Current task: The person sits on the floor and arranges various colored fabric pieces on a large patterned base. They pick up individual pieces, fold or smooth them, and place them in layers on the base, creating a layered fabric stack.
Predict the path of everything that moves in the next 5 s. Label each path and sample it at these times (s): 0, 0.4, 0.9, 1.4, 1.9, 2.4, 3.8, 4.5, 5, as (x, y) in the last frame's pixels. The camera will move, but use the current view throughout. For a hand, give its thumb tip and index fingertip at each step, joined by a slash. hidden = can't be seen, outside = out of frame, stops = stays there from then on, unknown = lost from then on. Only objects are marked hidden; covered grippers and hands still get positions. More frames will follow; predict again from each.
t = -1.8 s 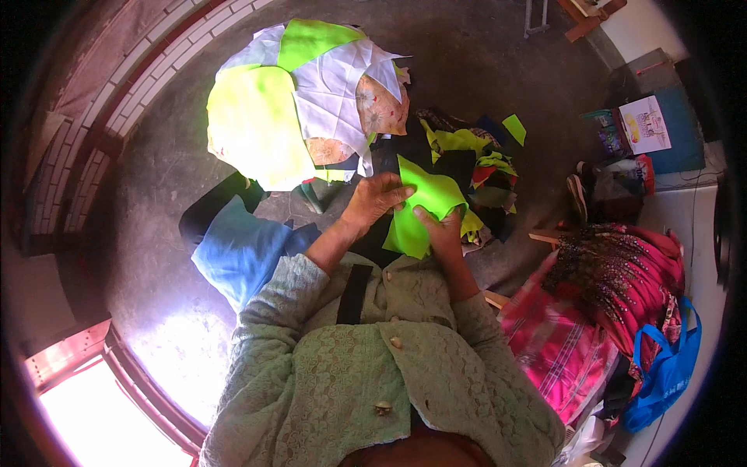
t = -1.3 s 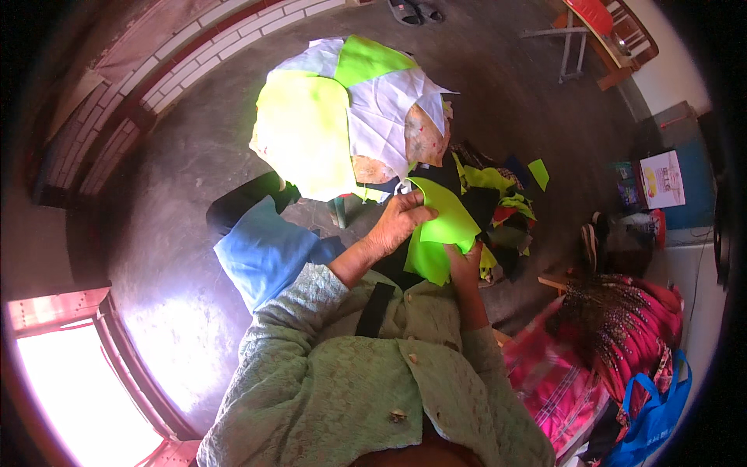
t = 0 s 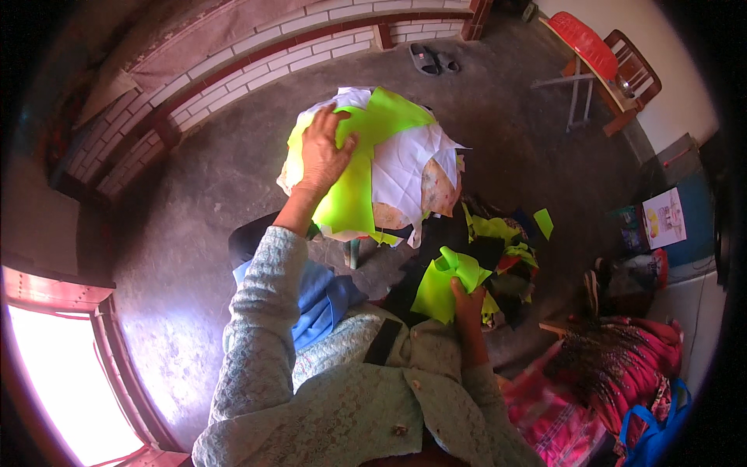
neon green rectangular fabric piece: (435, 297) (435, 293) (438, 301) (446, 299) (458, 270) (404, 169) (391, 174) stops
small neon green fabric piece: (466, 270) (462, 268) (467, 270) (472, 277) (488, 279) (460, 285) (384, 120) (370, 123) (386, 61)
left hand: (355, 135)/(347, 114) (372, 155)/(367, 130) (442, 278)/(448, 259) (438, 294)/(445, 277) (450, 264)/(459, 250) (372, 160)/(358, 120) (374, 177)/(368, 152) (370, 175)/(368, 150) (368, 174)/(365, 150)
right hand: (455, 280)/(456, 271) (452, 280)/(453, 271) (453, 280)/(455, 271) (468, 284)/(467, 270) (480, 270)/(471, 264) (477, 273)/(469, 270) (380, 136)/(377, 111) (383, 134)/(381, 117) (388, 61)/(388, 51)

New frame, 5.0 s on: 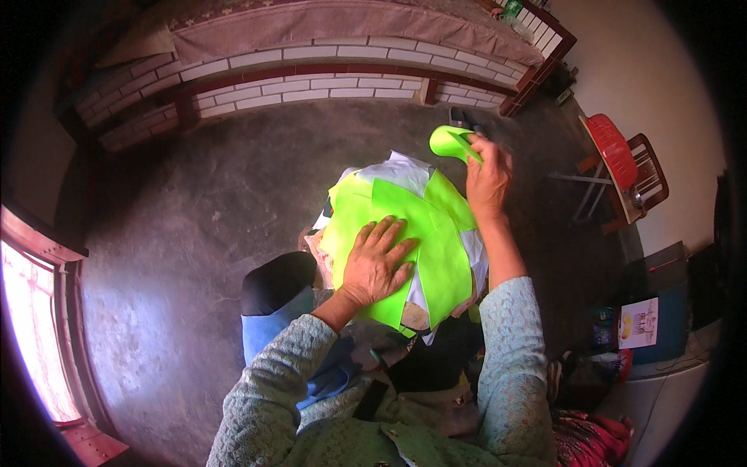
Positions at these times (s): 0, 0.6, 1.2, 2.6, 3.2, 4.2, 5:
small neon green fabric piece: (452, 142) (425, 185) stops
right hand: (466, 154)/(472, 146) (413, 216)/(417, 187) (412, 241)/(422, 206) (410, 241)/(425, 211) (411, 240)/(424, 212) (451, 290)/(462, 264) (410, 385)/(409, 380)

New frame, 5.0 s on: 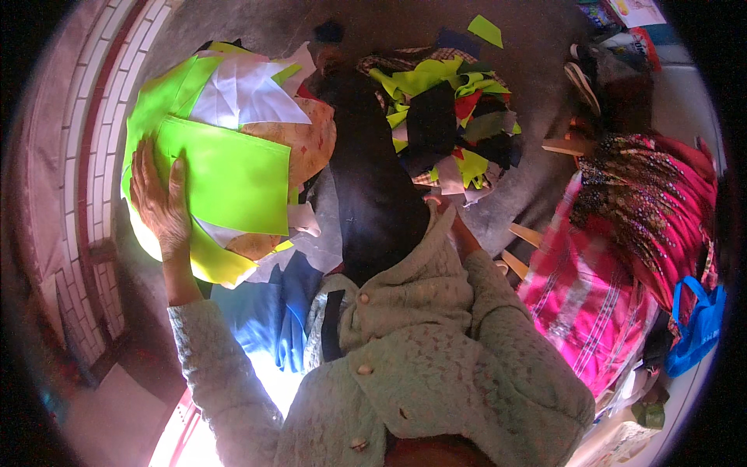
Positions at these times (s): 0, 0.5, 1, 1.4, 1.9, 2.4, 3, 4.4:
long navy fabric piece: (431, 123) (431, 123) (431, 123) (452, 131) (475, 101) (483, 79) outside (238, 171)
left hand: (178, 159)/(147, 137) (176, 172)/(143, 151) (181, 169)/(148, 149) (189, 154)/(150, 140) (186, 149)/(149, 135) (186, 146)/(151, 132) (192, 144)/(155, 130) (182, 148)/(158, 134)
right hand: (429, 198)/(425, 192) (443, 149)/(446, 145) (442, 140)/(445, 140) (483, 119)/(481, 110) (505, 91)/(500, 82) (518, 66)/(529, 50) unknown

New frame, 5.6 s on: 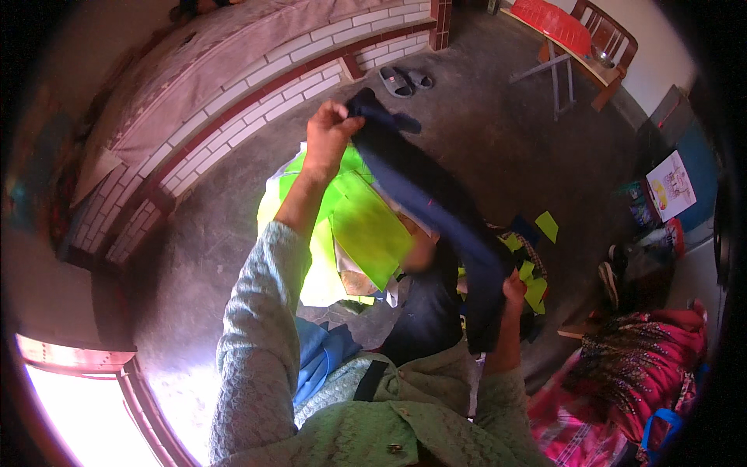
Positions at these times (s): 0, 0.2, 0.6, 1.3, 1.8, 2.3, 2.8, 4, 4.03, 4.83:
long navy fabric piece: (434, 201) (410, 246) (415, 246) (397, 248) (362, 222) (343, 229) (356, 190) (362, 215) stops
left hand: (364, 122)/(350, 118) (348, 182)/(331, 161) (351, 184)/(344, 159) (360, 189)/(354, 168) (361, 189)/(355, 169) (359, 188)/(353, 167) (356, 191)/(353, 172) (317, 266)/(316, 257) (336, 273)/(335, 263) (387, 285)/(395, 279)
right hand: (500, 283)/(494, 256) (483, 308)/(477, 282) (494, 329)/(484, 306) (419, 241)/(409, 216) (386, 241)/(385, 208) (361, 210)/(351, 188) (400, 229)/(396, 197) (417, 270)/(420, 261) (417, 269)/(419, 262) (412, 251)/(413, 266)

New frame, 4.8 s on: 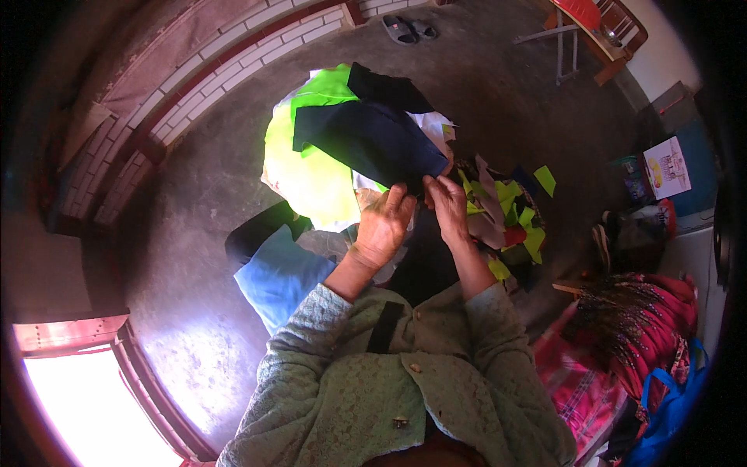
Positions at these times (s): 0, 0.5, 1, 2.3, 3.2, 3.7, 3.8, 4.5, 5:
long navy fabric piece: (376, 138) (373, 142) (376, 143) (379, 148) (374, 151) (384, 163) stops
left hand: (402, 210)/(410, 203) (382, 220)/(393, 210) (384, 231)/(386, 222) (350, 69)/(335, 58) (343, 67)/(342, 58) (332, 68)/(332, 50) (336, 73)/(340, 50) (375, 105)/(371, 86) (378, 105)/(373, 86)
right hand: (426, 178)/(427, 193) (439, 159)/(436, 164) (452, 171)/(449, 177) (440, 196)/(440, 190) (437, 199)/(438, 197) (430, 202)/(431, 196) (427, 202)/(428, 196) (468, 202)/(462, 196) (495, 255)/(505, 247)

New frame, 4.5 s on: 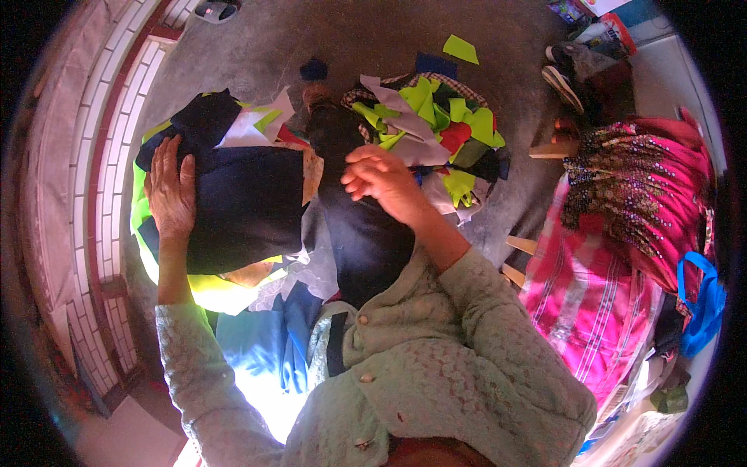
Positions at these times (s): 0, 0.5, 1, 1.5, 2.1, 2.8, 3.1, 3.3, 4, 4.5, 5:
pale gray fabric piece: (413, 134) (413, 134) (409, 142) (424, 149) (400, 126) (176, 153) (176, 153) (176, 153) (172, 155) (170, 164) (172, 165)
left hand: (188, 157)/(175, 137) (187, 158)/(175, 138) (188, 163)/(174, 142) (194, 150)/(178, 131) (206, 141)/(186, 125) (200, 147)/(186, 132) (195, 142)/(181, 125) (195, 143)/(177, 125) (180, 165)/(158, 151) (141, 203)/(128, 201) (151, 193)/(141, 197)
right hand: (359, 167)/(352, 160) (449, 161)/(455, 148) (439, 163)/(445, 158) (461, 162)/(463, 162) (445, 86)/(438, 74) (234, 125)/(236, 98) (231, 157)/(214, 121) (222, 194)/(192, 154) (222, 176)/(207, 151) (223, 176)/(206, 157) (223, 179)/(205, 159)

